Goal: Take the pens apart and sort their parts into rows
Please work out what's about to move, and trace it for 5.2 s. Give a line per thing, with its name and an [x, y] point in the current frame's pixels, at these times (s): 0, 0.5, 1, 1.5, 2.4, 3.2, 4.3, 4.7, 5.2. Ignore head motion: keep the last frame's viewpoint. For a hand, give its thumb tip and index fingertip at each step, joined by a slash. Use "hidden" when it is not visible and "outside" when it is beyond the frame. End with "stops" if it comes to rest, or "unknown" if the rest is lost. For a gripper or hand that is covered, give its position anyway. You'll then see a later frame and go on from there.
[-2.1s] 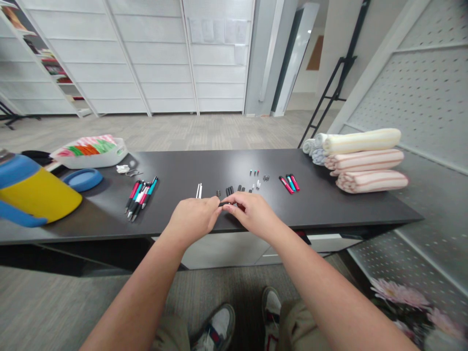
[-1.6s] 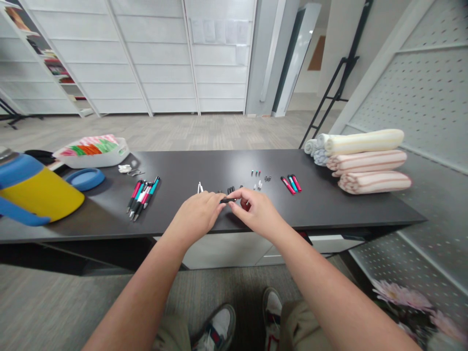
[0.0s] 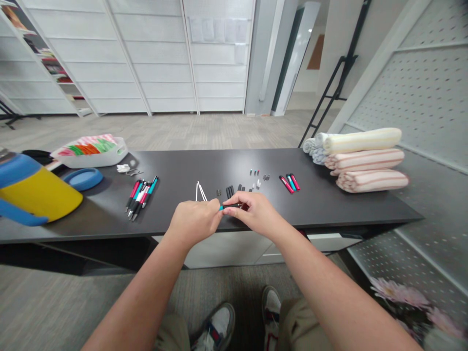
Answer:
teal pen barrel: [221, 208] [216, 207] [220, 202] [213, 203] [213, 200] [213, 201] [214, 205] stops
black rubber pen grip: [233, 206] [228, 204] [226, 201] [232, 196] [259, 198] [256, 195] hidden hidden hidden
bunch of black pen grips: [241, 188] [241, 188] [241, 188] [241, 188] [241, 188] [241, 188] [245, 195] [251, 199] [254, 202]
left hand: [219, 210]/[211, 213] [221, 209]/[206, 213] [222, 205]/[220, 201] [222, 205]/[205, 211] [220, 201]/[205, 212] [222, 202]/[207, 212] [222, 206]/[212, 209] stops
right hand: [224, 211]/[224, 208] [226, 209]/[223, 205] [230, 205]/[227, 201] [237, 199]/[235, 196] [259, 194]/[258, 194] [254, 199]/[253, 195] [240, 195]/[239, 192] [246, 202]/[244, 198] [248, 205]/[244, 201]

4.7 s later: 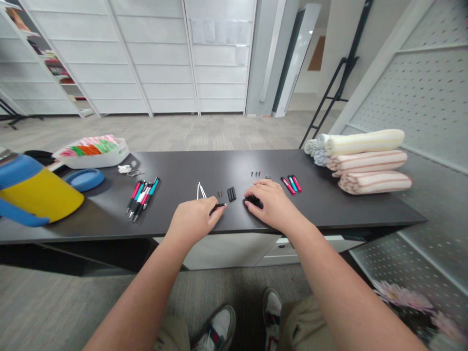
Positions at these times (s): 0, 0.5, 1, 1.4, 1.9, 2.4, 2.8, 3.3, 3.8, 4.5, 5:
teal pen barrel: [215, 207] [215, 207] [215, 206] [215, 207] [215, 207] [188, 192] [203, 203] [200, 199] stops
bunch of black pen grips: [253, 201] [256, 203] [254, 201] [253, 202] [248, 201] [247, 201] [247, 201] [243, 205] stops
bunch of pink and teal pen barrels: [291, 184] [291, 184] [291, 184] [291, 184] [291, 184] [291, 184] [291, 184] [291, 184] [291, 186] [298, 180] [301, 182]
black inner pen tube: [221, 205] [221, 205] [221, 205] [221, 205] [221, 205] [193, 187] [209, 200] [205, 196] stops
left hand: [223, 208]/[213, 211] [223, 207]/[213, 211] [223, 207]/[213, 211] [223, 207]/[213, 211] [222, 208]/[213, 211] [199, 192]/[195, 196] [210, 203]/[208, 202] [204, 200]/[200, 204] [201, 199]/[197, 203] [200, 198]/[195, 203] [204, 197]/[199, 202]
right hand: [248, 203]/[246, 199] [250, 207]/[246, 202] [253, 208]/[251, 199] [252, 209]/[250, 199] [243, 208]/[240, 197] [239, 208]/[239, 199] [239, 208]/[239, 199] [264, 195]/[261, 192] [287, 188]/[288, 183] [299, 184]/[302, 180] [280, 182]/[277, 177]

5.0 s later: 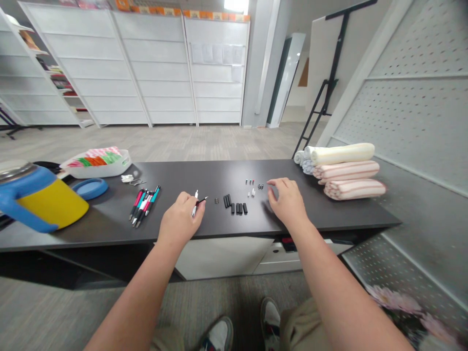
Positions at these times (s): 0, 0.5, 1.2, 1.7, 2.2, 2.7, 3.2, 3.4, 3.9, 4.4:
teal pen barrel: [198, 203] [206, 204] [213, 208] [217, 202] [218, 204] [219, 206] [215, 207] stops
black inner pen tube: [203, 200] [211, 202] [224, 206] [229, 203] [229, 204] hidden hidden hidden [227, 205] [227, 203]
left hand: [203, 203]/[197, 208] [209, 210]/[207, 205] [214, 213]/[214, 207] [207, 207]/[204, 201] [206, 206]/[204, 205] [206, 207]/[204, 204] [205, 204]/[204, 215] [203, 203]/[198, 219] stops
right hand: [271, 189]/[269, 185] [239, 203]/[236, 201] [228, 208]/[226, 209] [234, 202]/[233, 208] [235, 202]/[232, 209] [230, 206]/[228, 213] [230, 208]/[229, 216] [229, 209]/[228, 212] [229, 207]/[230, 207] [230, 204]/[229, 207]

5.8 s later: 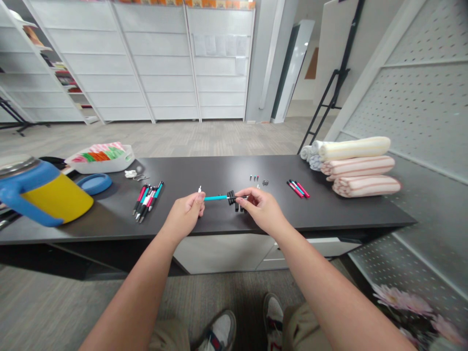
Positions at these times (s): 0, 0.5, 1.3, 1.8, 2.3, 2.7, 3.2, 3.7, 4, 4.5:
teal pen barrel: [215, 198] [211, 193] [217, 197] [222, 207] [217, 205] [212, 200] [206, 205] [205, 204] [203, 205] hidden
black inner pen tube: [233, 197] [242, 189] [240, 193] [232, 202] [237, 197] [243, 190] hidden hidden hidden hidden
bunch of black pen tubes: [231, 197] [231, 197] [231, 197] [231, 197] [231, 197] [231, 197] [231, 197] [230, 197] [225, 197] [221, 193]
left hand: [203, 194]/[201, 213] [199, 190]/[202, 203] [210, 202]/[208, 202] [223, 213]/[228, 201] [217, 207]/[216, 211] [212, 203]/[213, 208] [212, 203]/[211, 208] [211, 201]/[211, 207] stops
right hand: [237, 200]/[236, 197] [247, 190]/[245, 188] [244, 191]/[242, 192] [234, 203]/[233, 204] [240, 196]/[239, 196] [246, 191]/[247, 191] [238, 197]/[236, 191] [231, 199]/[233, 193] [227, 204]/[230, 196] [225, 195]/[229, 193]

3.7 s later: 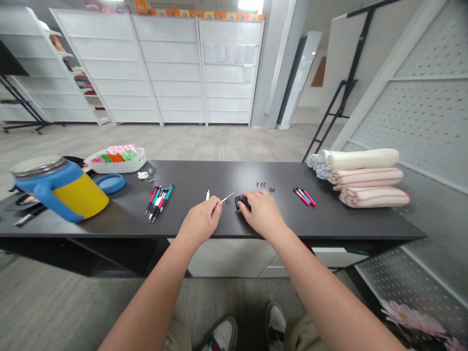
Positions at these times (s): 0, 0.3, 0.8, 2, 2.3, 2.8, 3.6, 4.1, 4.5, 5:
bunch of black pen tubes: [240, 202] [236, 202] [232, 197] [238, 188] [238, 191] [237, 199] [233, 189] [232, 189] [231, 189] [225, 188]
right hand: [240, 203]/[242, 198] [235, 208]/[238, 201] [233, 199]/[237, 198] [244, 187]/[238, 188] [243, 189]/[239, 191] [236, 198]/[239, 196] [236, 190]/[239, 192] [242, 192]/[239, 185] [238, 196]/[234, 188] [227, 197]/[217, 181]

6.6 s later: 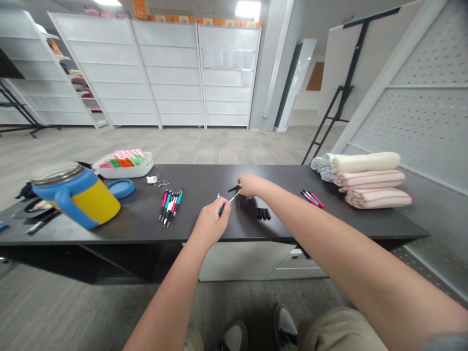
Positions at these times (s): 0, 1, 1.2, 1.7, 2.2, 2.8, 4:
teal pen barrel: [222, 210] [219, 209] [219, 209] [219, 209] [219, 209] [230, 220] [222, 210]
left hand: [229, 205]/[229, 212] [227, 204]/[227, 211] [227, 203]/[228, 211] [227, 203]/[228, 211] [227, 203]/[228, 211] [241, 215]/[243, 220] [231, 205]/[232, 210]
right hand: [241, 193]/[239, 184] [233, 193]/[232, 187] [233, 193]/[233, 186] [232, 192]/[234, 188] [233, 187]/[235, 186] [251, 208]/[250, 206] [247, 205]/[245, 206]

